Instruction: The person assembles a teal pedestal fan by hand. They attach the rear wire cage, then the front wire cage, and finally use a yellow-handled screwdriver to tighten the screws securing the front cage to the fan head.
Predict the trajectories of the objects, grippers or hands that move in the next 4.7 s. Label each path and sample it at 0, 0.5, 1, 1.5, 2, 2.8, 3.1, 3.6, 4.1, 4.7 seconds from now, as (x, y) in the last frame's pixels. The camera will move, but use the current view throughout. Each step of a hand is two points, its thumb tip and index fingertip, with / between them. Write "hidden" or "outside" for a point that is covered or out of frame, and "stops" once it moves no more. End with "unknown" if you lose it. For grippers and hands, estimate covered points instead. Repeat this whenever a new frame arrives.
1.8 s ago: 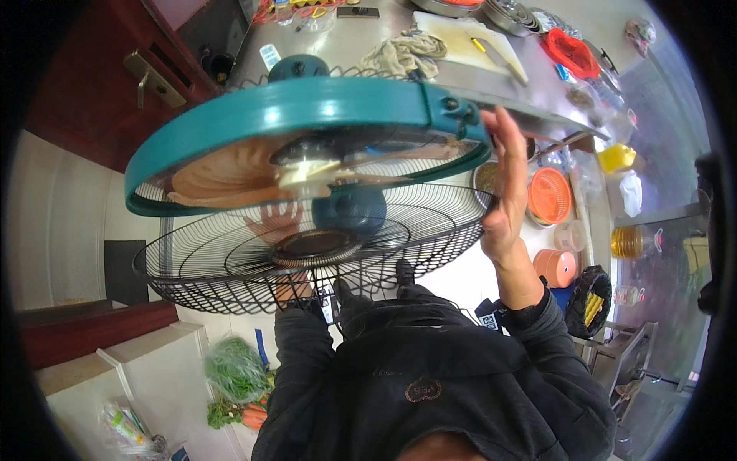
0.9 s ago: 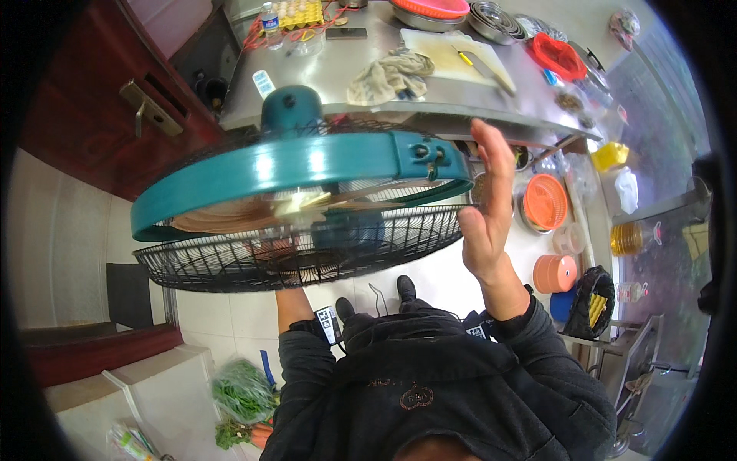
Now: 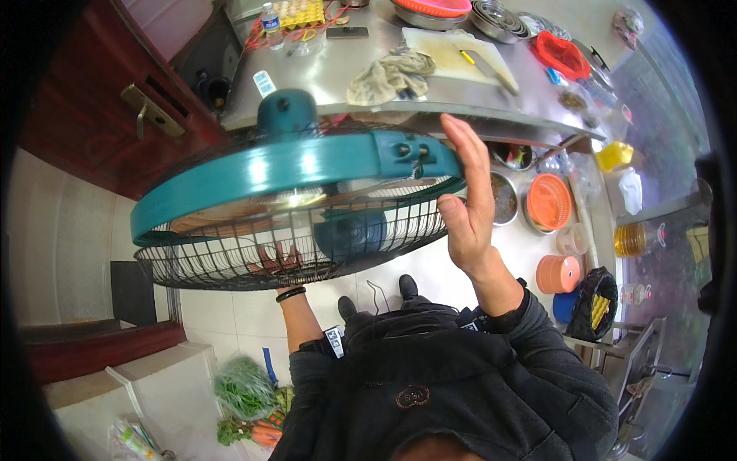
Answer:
teal pedestal fan: (297, 179) (296, 178) (291, 178) (303, 166) (301, 166) (302, 195) (304, 189) (313, 172) (303, 176) (289, 188)
black wire front fan cage: (297, 248) (294, 244) (299, 235) (313, 226) (311, 236) (300, 271) (309, 276) (313, 261) (306, 240) (287, 239)
left hand: (248, 263)/(259, 245) (248, 262)/(259, 244) (252, 251)/(262, 234) (247, 251)/(264, 231) (251, 244)/(267, 231) (246, 238)/(260, 226) (247, 239)/(261, 227) (254, 233)/(265, 224) (283, 240)/(278, 228) (282, 245)/(268, 231)
right hand: (434, 199)/(447, 126) (433, 187)/(434, 128) (450, 182)/(437, 127) (460, 180)/(451, 166) (399, 207)/(392, 196) (385, 223)/(386, 205) (387, 226)/(389, 205) (380, 228)/(386, 200) (460, 215)/(463, 174) (451, 210)/(453, 185)

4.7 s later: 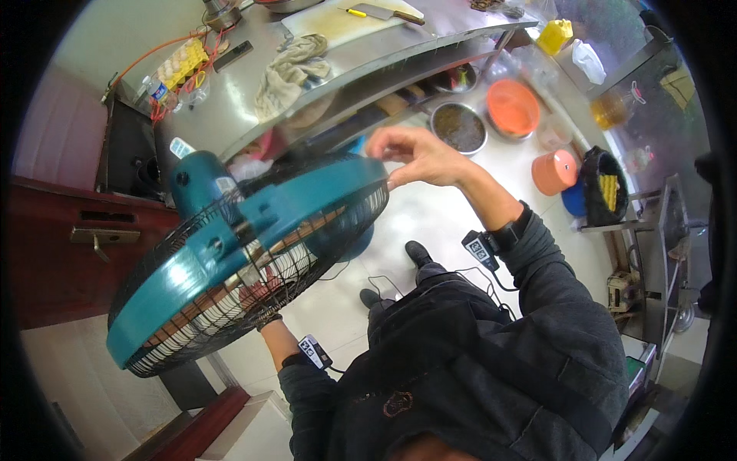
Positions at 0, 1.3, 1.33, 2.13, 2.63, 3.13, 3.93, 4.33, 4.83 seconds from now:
teal pedestal fan: (242, 236) (223, 234) (222, 234) (211, 260) (241, 170) (252, 161) (258, 163) (266, 164) (245, 200)
black wire front fan cage: (265, 282) (253, 259) (253, 256) (241, 273) (285, 196) (299, 186) (303, 186) (311, 191) (269, 238)
left hand: (274, 280)/(257, 274) (245, 269)/(252, 255) (244, 267)/(252, 253) (238, 272)/(245, 257) (239, 275)/(245, 260) (251, 269)/(246, 262) (245, 288)/(242, 277) (245, 275)/(240, 272) (214, 297)/(217, 276)
right hand: (386, 187)/(374, 160) (145, 327)/(97, 307) (139, 328)/(97, 311) (131, 340)/(104, 346) (380, 246)/(373, 238) (350, 214)/(341, 202) (349, 192)/(342, 188) (349, 200)/(344, 190) (366, 188)/(358, 173)

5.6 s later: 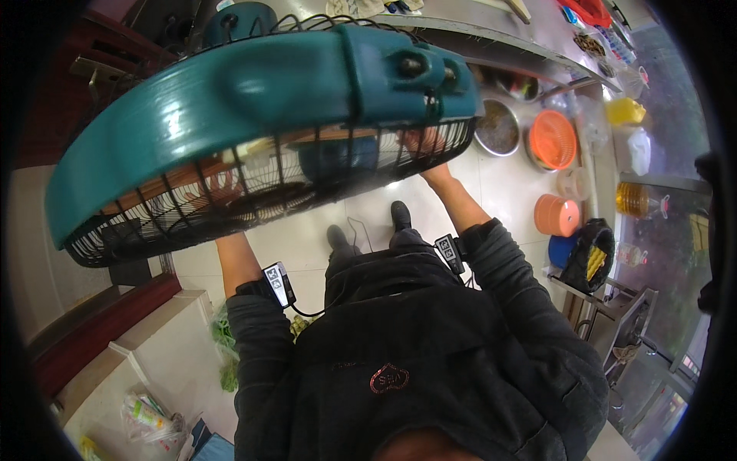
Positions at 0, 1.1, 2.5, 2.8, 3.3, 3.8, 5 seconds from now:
teal pedestal fan: (265, 121) (280, 104) (297, 100) (302, 99) (281, 93) (264, 115) (314, 97)
black wire front fan cage: (274, 194) (291, 194) (312, 158) (318, 157) (295, 152) (264, 174) (325, 170)
right hand: (401, 134)/(400, 118) (446, 133)/(450, 119) (484, 134)/(493, 123) (499, 136)/(500, 120) (488, 126)/(489, 101) (464, 134)/(463, 101) (417, 150)/(424, 73)

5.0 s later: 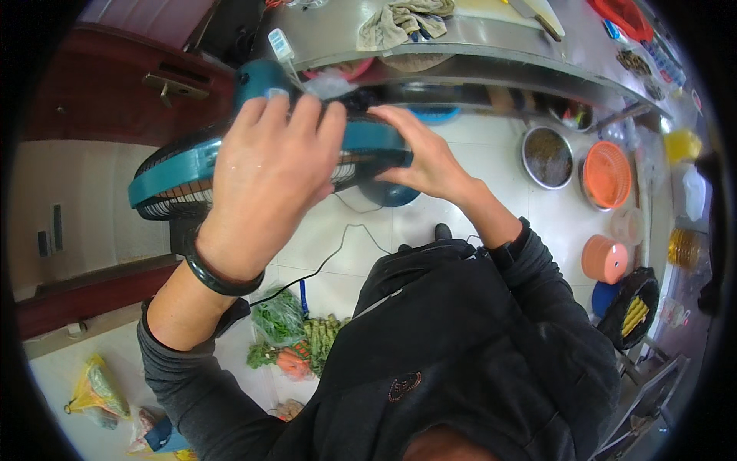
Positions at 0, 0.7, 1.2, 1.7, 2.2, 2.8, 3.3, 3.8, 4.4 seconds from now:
teal pedestal fan: (271, 144) (256, 142) (257, 143) (278, 135) (256, 115) (253, 136) stops
black wire front fan cage: (276, 190) (265, 182) (259, 214) (276, 167) (258, 148) (273, 188) (260, 193) stops
yellow-handled screwdriver: outside outside outside outside (496, 18) (477, 94) (355, 151) (331, 159) (334, 160)
left hand: (306, 181)/(332, 108) (280, 240)/(248, 215) (171, 253)/(145, 233) (180, 218)/(130, 209) (159, 188)/(168, 188) (246, 200)/(214, 156) (219, 187)/(200, 170) (212, 186)/(199, 174) (219, 188)/(199, 174)
right hand: (381, 176)/(373, 111) (391, 178)/(381, 106) (440, 62)/(436, 49) (469, 14)/(470, 6) (503, 7)/(508, 10) (452, 96)/(432, 61) (361, 156)/(340, 127) (348, 160)/(320, 133) (339, 171)/(328, 139)

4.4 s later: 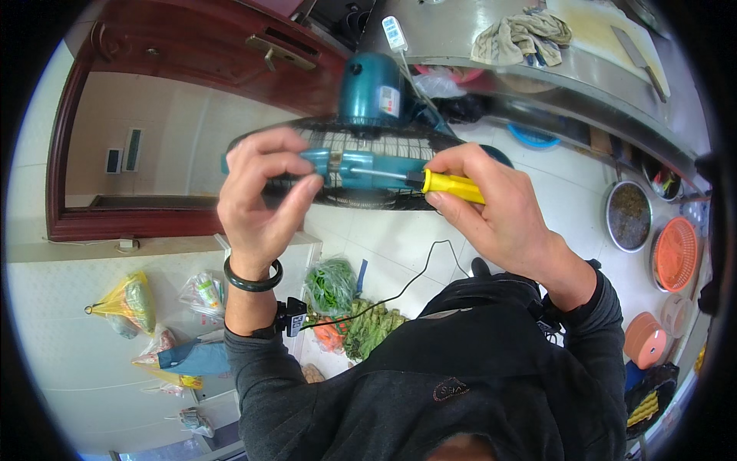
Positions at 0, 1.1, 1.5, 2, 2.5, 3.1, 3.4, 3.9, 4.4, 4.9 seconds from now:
teal pedestal fan: (366, 144) (351, 139) (347, 140) (349, 140) (345, 141) (339, 140) (342, 137) (343, 130) stops
yellow-handled screwdriver: (435, 182) (438, 183) (437, 174) (439, 184) (439, 180) (432, 187) (433, 181) (438, 178) (444, 196) (454, 188)
left hand: (320, 183)/(304, 167) (325, 184)/(306, 161) (332, 186)/(314, 139) (337, 195)/(318, 138) (336, 191)/(318, 137) (335, 191)/(319, 141) (342, 192)/(324, 138) (341, 190)/(324, 141) (344, 188)/(346, 145) (341, 186)/(342, 144)
right hand: (439, 200)/(437, 167) (434, 196)/(433, 160) (435, 191)/(441, 170) (425, 203)/(434, 180) (424, 194)/(431, 165) (405, 202)/(424, 175) (415, 215)/(432, 189) (414, 192)/(434, 171) (422, 206)/(448, 189) (412, 197)/(440, 184)

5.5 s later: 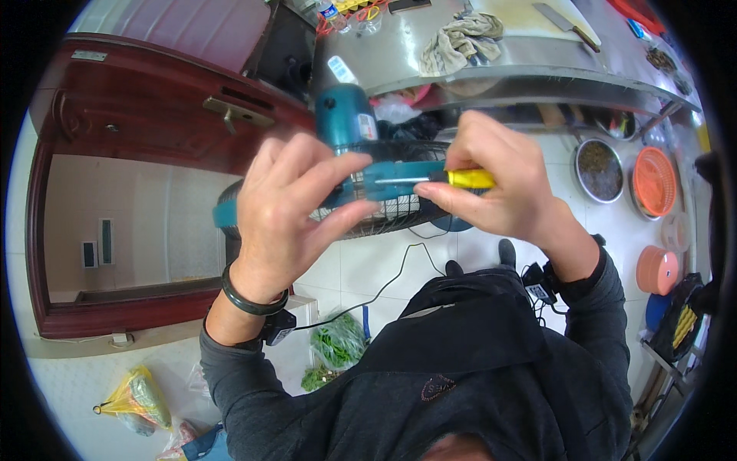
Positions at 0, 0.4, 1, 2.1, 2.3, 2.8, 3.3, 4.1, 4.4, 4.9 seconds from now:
yellow-handled screwdriver: (449, 177) (443, 178) (431, 176) (439, 187) (441, 188) (435, 178) (441, 179) (432, 185) (401, 185) (393, 182)
left hand: (359, 207)/(356, 159) (358, 204)/(352, 161) (363, 209)/(347, 158) (366, 212)/(338, 154) (369, 210)/(341, 153) (368, 214)/(338, 160) (367, 214)/(363, 160) (364, 203)/(357, 155) stops
right hand: (419, 189)/(455, 169) (430, 206)/(458, 177) (424, 174)/(440, 170) (429, 205)/(442, 173) (442, 201)/(443, 177) (430, 189)/(434, 153) (427, 194)/(421, 151) (414, 199)/(438, 171) (410, 194)/(454, 189) (404, 191)/(447, 181)

